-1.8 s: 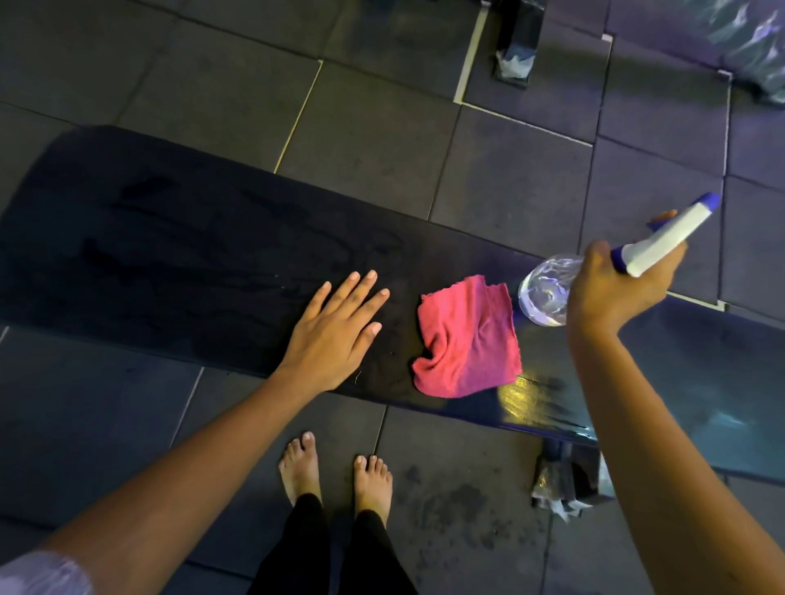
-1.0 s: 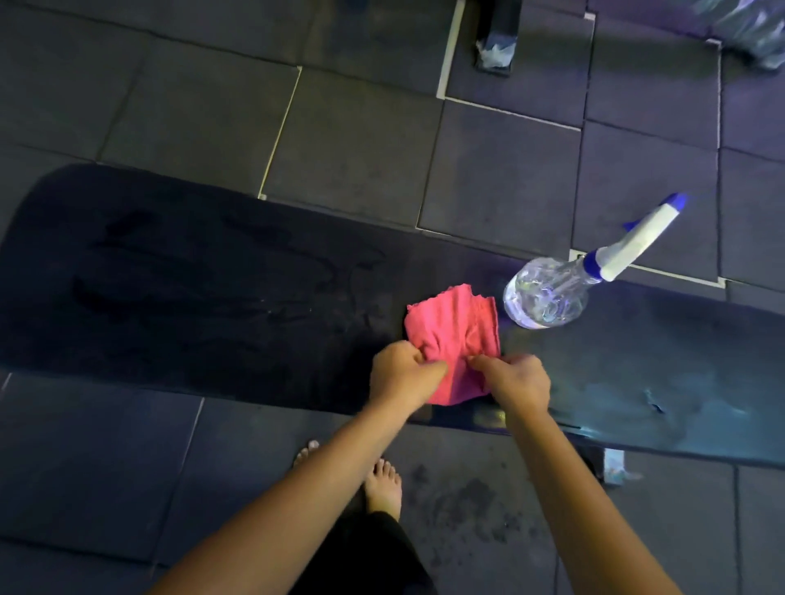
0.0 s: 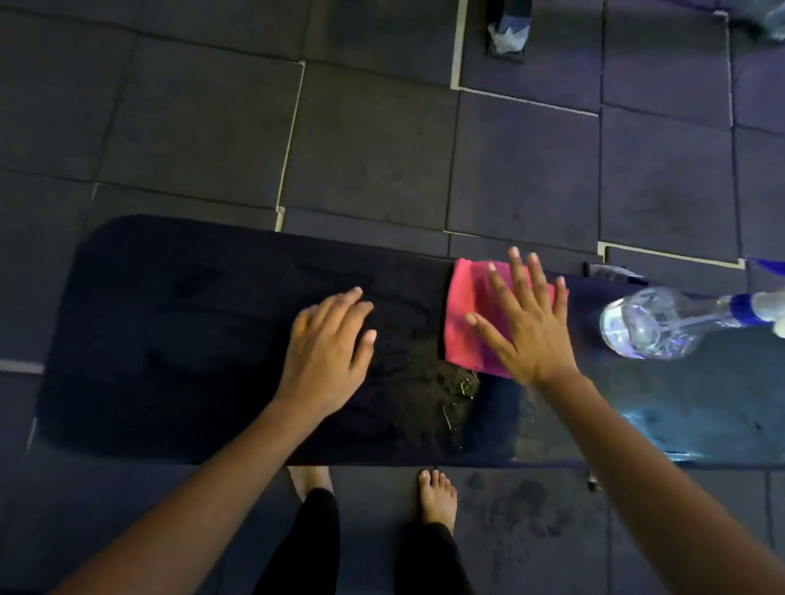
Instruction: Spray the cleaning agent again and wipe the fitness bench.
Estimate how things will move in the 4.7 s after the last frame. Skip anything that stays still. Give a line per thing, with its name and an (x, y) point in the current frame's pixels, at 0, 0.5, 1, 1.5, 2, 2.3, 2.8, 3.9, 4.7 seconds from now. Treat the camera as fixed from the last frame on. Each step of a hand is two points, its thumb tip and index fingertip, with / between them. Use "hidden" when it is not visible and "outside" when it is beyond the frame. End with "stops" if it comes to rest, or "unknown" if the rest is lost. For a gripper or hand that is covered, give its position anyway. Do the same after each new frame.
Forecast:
pink towel: (497, 315) (503, 322) (443, 322) (283, 277) (127, 282) (83, 349) (130, 416) (233, 317) (280, 365)
left hand: (369, 332)/(367, 308) (293, 350)/(278, 305) (287, 347)/(275, 303) (157, 339)/(142, 304) (19, 394)/(33, 363) outside/(8, 378) outside/(12, 353) (138, 388)/(123, 351) (214, 397)/(201, 359)
right hand: (472, 316)/(493, 266) (449, 311)/(513, 271) (405, 309)/(451, 271) (237, 277)/(276, 225) (80, 314)/(78, 250) (50, 408)/(27, 352) (150, 464)/(90, 482) (193, 356)/(175, 294) (262, 381)/(253, 319)

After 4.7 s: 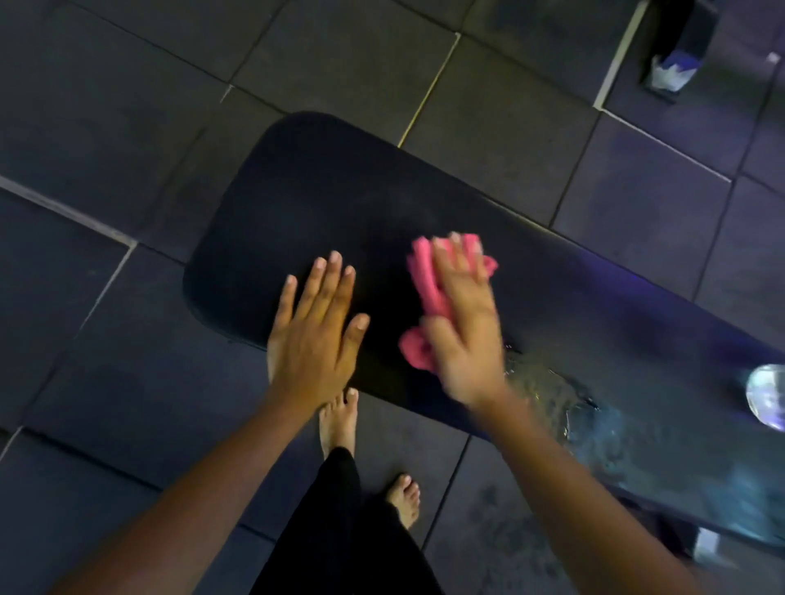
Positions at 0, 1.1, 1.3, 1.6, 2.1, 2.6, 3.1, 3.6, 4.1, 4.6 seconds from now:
pink towel: (444, 298) (719, 485) outside (748, 507) (686, 476) (628, 444) (591, 400) (475, 377) (509, 367) (366, 330)
left hand: (358, 308)/(345, 269) (517, 411)/(513, 356) (508, 410)/(505, 355) (511, 408)/(502, 353) (534, 421)/(525, 361) (546, 424)/(542, 369) (400, 365)/(381, 310) (384, 366)/(378, 315) (356, 371)/(352, 324) (297, 353)/(294, 312)
right hand: (425, 307)/(431, 244) (741, 513)/(748, 453) outside (735, 508)/(742, 468) (700, 492)/(709, 432) (622, 457)/(619, 408) (595, 387)/(619, 340) (434, 394)/(464, 337) (499, 379)/(518, 324) (375, 343)/(365, 285)

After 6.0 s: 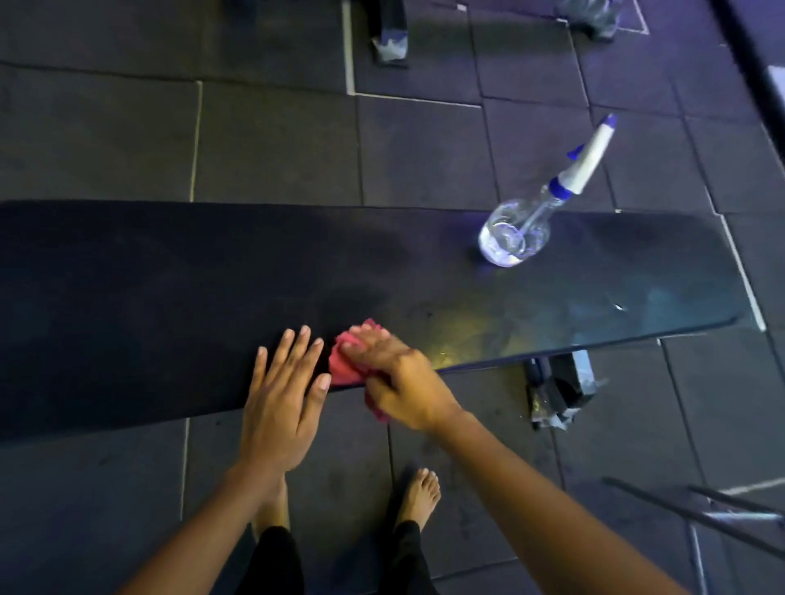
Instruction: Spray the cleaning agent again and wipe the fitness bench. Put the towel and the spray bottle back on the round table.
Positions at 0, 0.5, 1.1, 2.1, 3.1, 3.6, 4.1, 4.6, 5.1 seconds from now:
pink towel: (359, 362) (461, 366) (545, 323) (600, 339) (482, 297) (481, 304) (492, 271) (453, 310) (464, 300)
left hand: (325, 372)/(319, 338) (451, 349)/(434, 321) (515, 352)/(496, 324) (559, 336)/(543, 310) (468, 328)/(450, 318) (464, 344)/(456, 327) (465, 275)/(465, 268) (429, 330)/(429, 339) (461, 318)/(462, 308)
right hand: (379, 383)/(346, 346) (476, 388)/(445, 352) (545, 348)/(526, 310) (608, 349)/(594, 313) (480, 305)/(479, 267) (487, 363)/(496, 323) (532, 277)/(523, 260) (489, 364)/(471, 343) (523, 220)/(539, 200)

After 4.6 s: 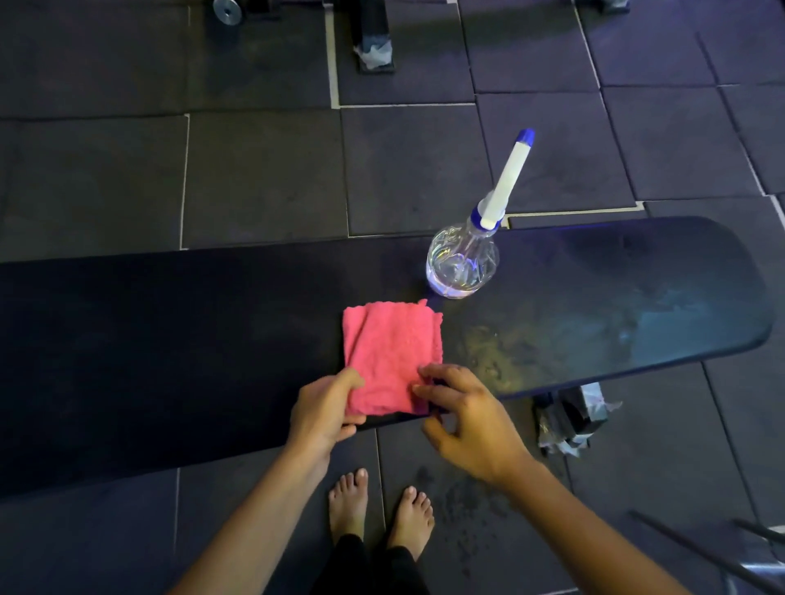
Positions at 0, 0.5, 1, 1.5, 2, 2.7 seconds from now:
pink towel: (391, 356) (392, 350) (444, 446) hidden hidden outside
clear spray bottle with white and blue nozzle: (473, 239) (475, 238) (773, 460) hidden hidden hidden
left hand: (363, 381)/(363, 390) (387, 372)/(390, 358) (449, 479)/(435, 394) unknown
right hand: (431, 418)/(413, 393) (458, 253)/(478, 229) (747, 501)/outside unknown

